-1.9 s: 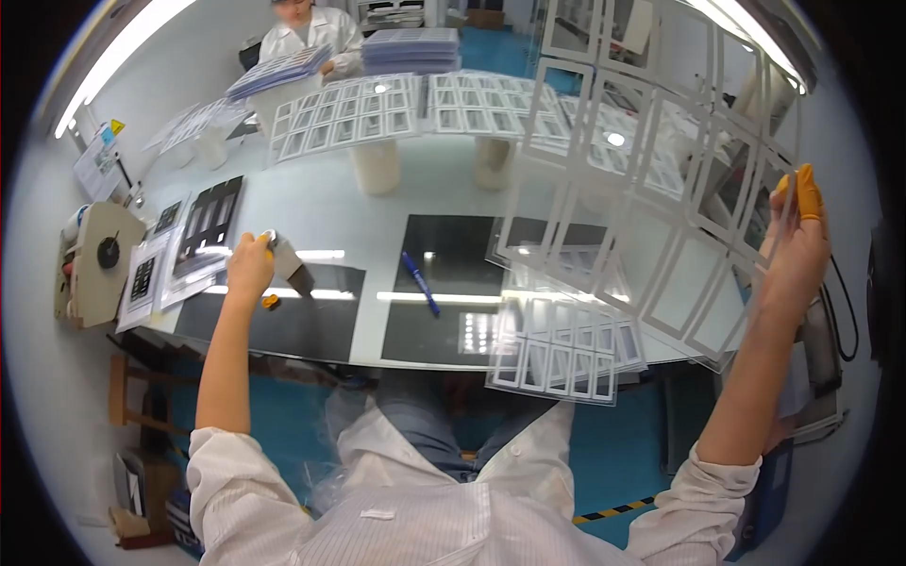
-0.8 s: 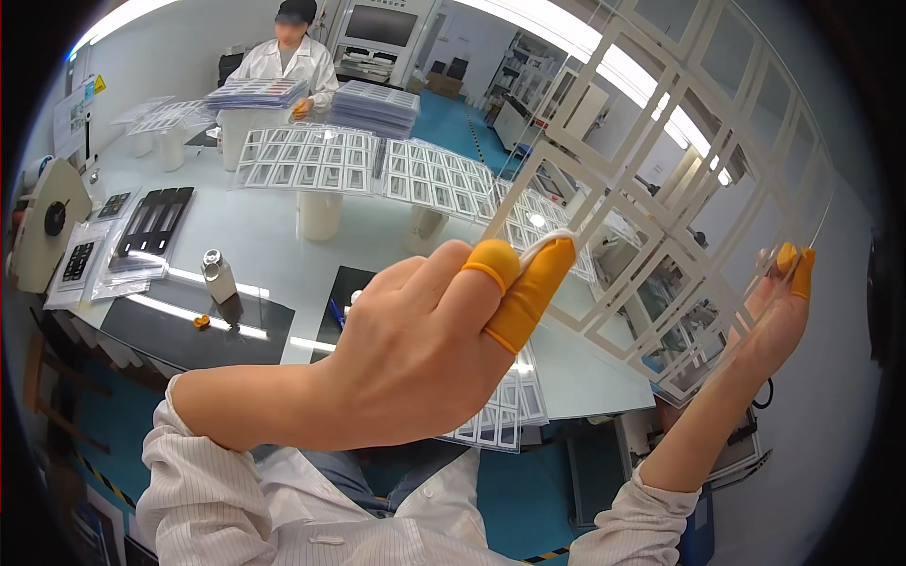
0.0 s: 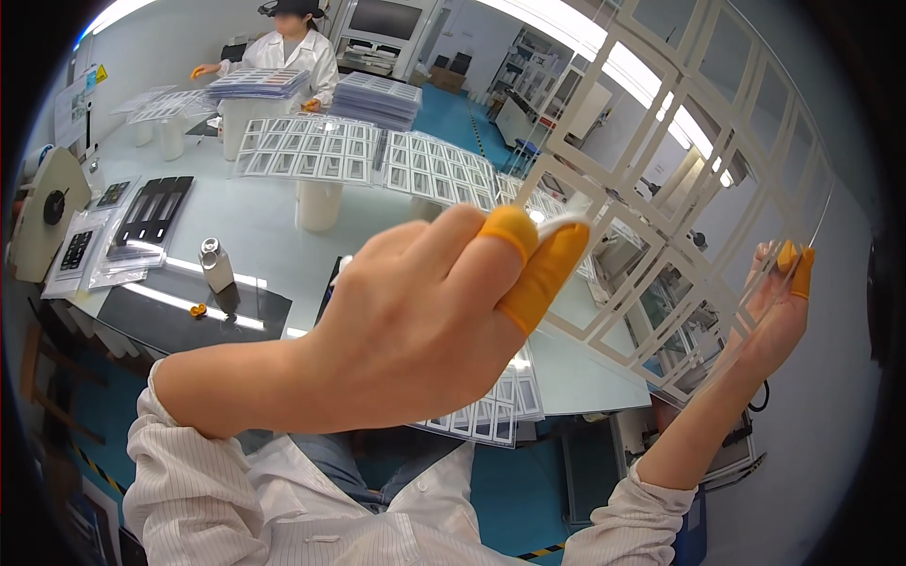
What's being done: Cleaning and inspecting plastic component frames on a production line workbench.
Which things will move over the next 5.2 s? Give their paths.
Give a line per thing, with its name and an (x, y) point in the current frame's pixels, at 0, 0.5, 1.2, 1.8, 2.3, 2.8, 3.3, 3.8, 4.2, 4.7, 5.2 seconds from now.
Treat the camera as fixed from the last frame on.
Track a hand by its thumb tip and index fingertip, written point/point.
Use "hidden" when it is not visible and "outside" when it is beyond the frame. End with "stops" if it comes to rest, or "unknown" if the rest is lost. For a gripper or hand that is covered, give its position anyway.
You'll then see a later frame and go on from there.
clear sheet with white frames: (687, 209) (666, 214) (657, 214) (676, 215) (681, 205) (677, 205) (676, 213) (643, 213) (625, 237) (562, 279) (568, 294)
white wiping cloth: (559, 224) (440, 224) (433, 223) (461, 239) (472, 240) (493, 237) (463, 270) (374, 253) (394, 258) (387, 308) (388, 330)
left hand: (514, 288)/(522, 246) (448, 189)/(470, 155) (471, 217)/(477, 184) (465, 285)/(447, 302) (455, 295)/(486, 301) (466, 290)/(455, 293) (452, 304)/(420, 321) (386, 265)/(394, 231) (396, 231)/(402, 204) (391, 292)/(396, 279) (395, 312)/(399, 302)
right hand: (802, 265)/(792, 246) (796, 258)/(780, 249) (789, 250)/(775, 239) (808, 257)/(793, 238) (812, 273)/(807, 254) (806, 274)/(804, 255) (802, 274)/(791, 255) (779, 289)/(774, 273) (762, 286)/(757, 269) (702, 346)/(709, 328) (700, 361)/(704, 344)

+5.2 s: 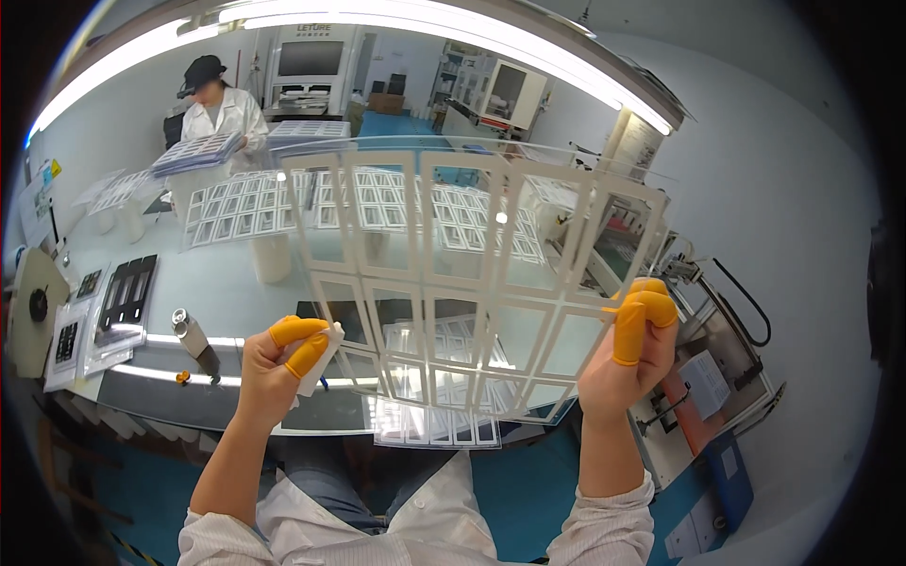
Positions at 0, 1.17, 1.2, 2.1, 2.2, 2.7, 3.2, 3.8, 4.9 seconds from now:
clear sheet with white frames: (460, 290) (393, 273) (389, 276) (229, 265) (244, 269) (308, 261) (278, 246) (272, 254) (344, 253)
white wiping cloth: (319, 361) (315, 405) (312, 404) (236, 380) (246, 379) (273, 367) (288, 360) (263, 358) (287, 382)
blue pen: (323, 381) (323, 381) (323, 381) (295, 400) (303, 411) (316, 418) (345, 369) (341, 397) (324, 395)
left hand: (321, 344)/(324, 334) (319, 387)/(326, 372) (314, 384)/(321, 371) (221, 367)/(224, 353) (230, 367)/(235, 354) (248, 347)/(254, 333) (281, 351)/(274, 339) (246, 341)/(247, 329) (269, 366)/(273, 346)
right hand: (630, 322)/(631, 303) (529, 209)/(517, 206) (521, 205)/(507, 203) (308, 409)/(312, 401) (310, 423)/(312, 410) (321, 432)/(324, 428) (355, 389)/(368, 381) (355, 411)/(361, 394) (351, 408)/(341, 410)

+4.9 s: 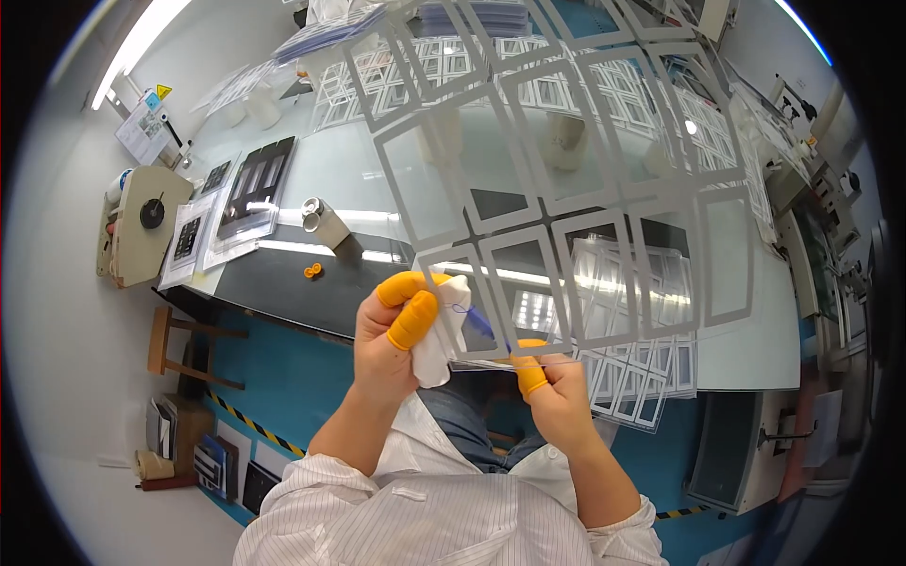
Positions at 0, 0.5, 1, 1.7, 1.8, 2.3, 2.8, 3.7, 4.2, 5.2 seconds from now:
clear sheet with white frames: (559, 149) (531, 189) (581, 235) (671, 188) (615, 184) (402, 159) (468, 155) (514, 173) (545, 161) (743, 140)
white wiping cloth: (440, 333) (413, 339) (439, 362) (501, 346) (475, 340) (459, 346) (441, 353) (490, 328) (517, 302) (727, 200)
blue pen: (488, 331) (484, 273) stops
stack of clear framed sheets: (715, 141) (715, 141) (715, 141) (715, 141) (715, 141) (715, 141) (700, 144) (701, 149) (716, 158) (771, 141)
left hand: (416, 306)/(427, 277) (373, 311)/(385, 288) (396, 325)/(408, 304) (513, 348)/(505, 323) (553, 379)/(544, 359) (489, 341)/(478, 344) (387, 296)/(383, 302) (419, 294)/(421, 284) (472, 282)/(456, 277) (734, 164)/(739, 181)
right hand: (520, 361)/(506, 358) (552, 304)/(556, 275) (733, 270)/(715, 256) (781, 329)/(791, 322) (745, 343)/(753, 343) (519, 331)/(541, 312) (742, 200)/(722, 207) (737, 183)/(733, 187) (761, 196)/(757, 191) (819, 199)/(808, 186)

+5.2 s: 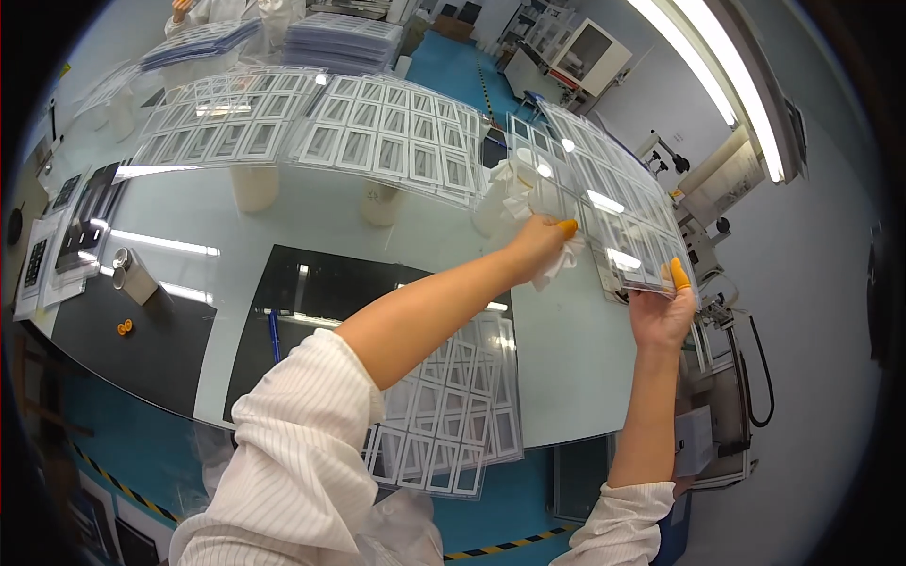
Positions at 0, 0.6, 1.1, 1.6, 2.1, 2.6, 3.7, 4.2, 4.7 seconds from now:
white wiping cloth: (555, 263) (495, 345) (365, 425) (331, 443) (278, 399) (127, 263) (127, 276) stops
stack of clear framed sheets: (623, 198) (559, 178) (546, 178) (543, 190) stops
clear sheet with white frames: (432, 417) (432, 417) (432, 417) (432, 417) (432, 417) (407, 414) (371, 450) (313, 510) (304, 498)
left hand: (571, 223)/(575, 241) (525, 321)/(517, 335) (394, 408)/(403, 417) (354, 417)/(365, 425) (273, 363)/(276, 362) (125, 250)/(122, 236) (256, 434)/(259, 402) (355, 436)/(360, 416) (345, 420)/(351, 416)
right hand: (675, 260)/(663, 246) (599, 209)/(591, 204) (590, 212)/(579, 213) (579, 227)/(556, 233) (467, 341)/(464, 330) (359, 478)/(380, 436) (445, 477)/(437, 456) (379, 524)/(374, 497) (373, 524)/(369, 499)

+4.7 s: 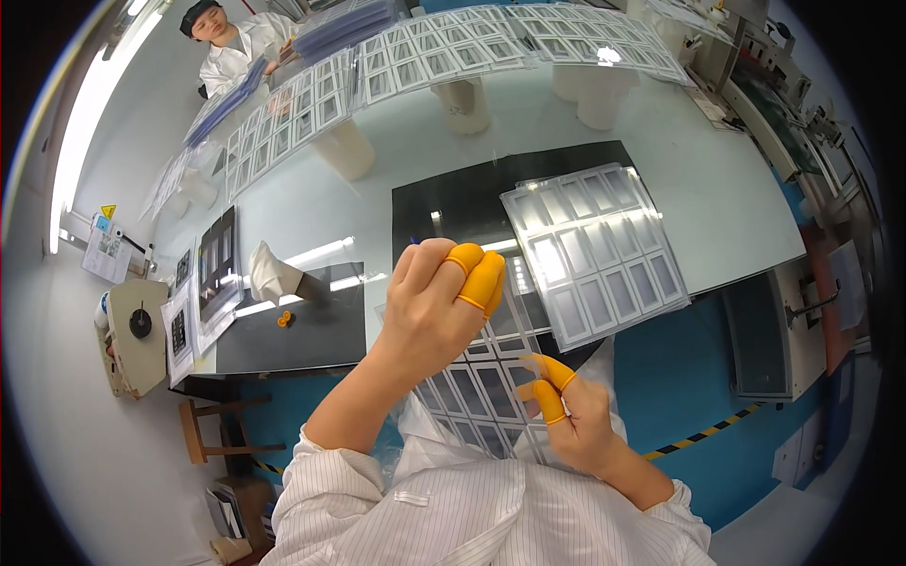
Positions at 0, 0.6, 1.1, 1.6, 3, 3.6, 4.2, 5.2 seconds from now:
clear sheet with white frames: (467, 368) (468, 358) (453, 339) (530, 243) (537, 287) (532, 193) (589, 263) (520, 250)
transparent protective film: hidden (475, 379) (418, 416) (368, 452) hidden hidden hidden hidden
left hand: (492, 280)/(492, 266) (476, 397)/(455, 408) (425, 466)/(415, 468) (360, 495)/(353, 490) (412, 368)/(433, 349) (508, 365)/(494, 366) (456, 235)/(400, 185) (456, 365)/(436, 336)
right hand: (544, 390)/(536, 362) (534, 362)/(531, 352) (531, 311)/(525, 306) (684, 233)/(666, 224) (692, 270)/(678, 262) (494, 266)/(543, 258) (651, 303)/(687, 316) (690, 232)/(692, 210)

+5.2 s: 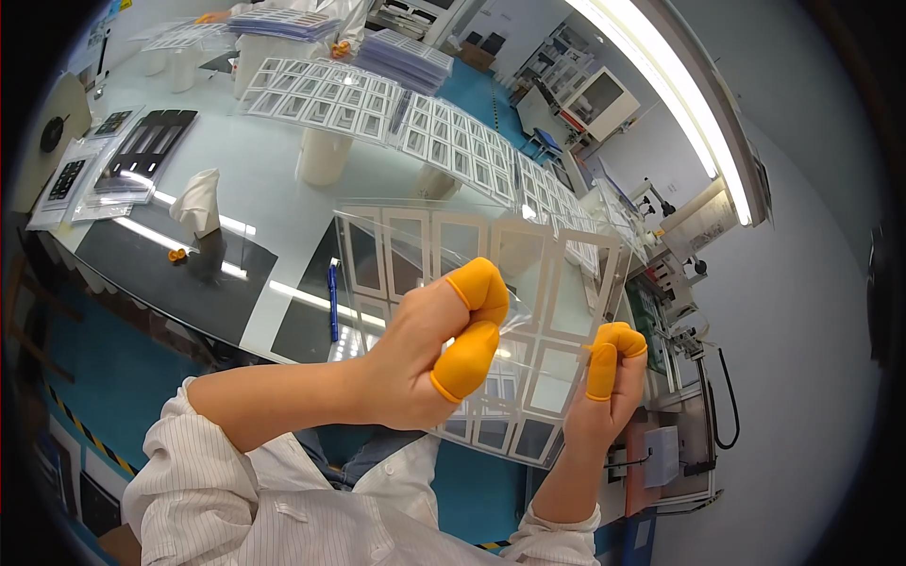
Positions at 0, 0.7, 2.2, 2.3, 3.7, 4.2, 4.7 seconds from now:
clear sheet with white frames: (488, 325) (647, 200) (704, 189) (701, 188) (654, 240) (636, 285) (568, 279)
left hand: (488, 368)/(493, 345) (196, 387)/(186, 408) (250, 501)/(245, 508) (250, 502)/(244, 509) (395, 362)/(398, 355) (392, 371)/(396, 366) (366, 346)/(374, 342)
right hand: (602, 350)/(604, 342) (801, 263)/(800, 246) (820, 271)/(804, 258) (819, 272)/(804, 260) (765, 334)/(759, 320) (734, 383)/(735, 364) (713, 388)/(727, 372)

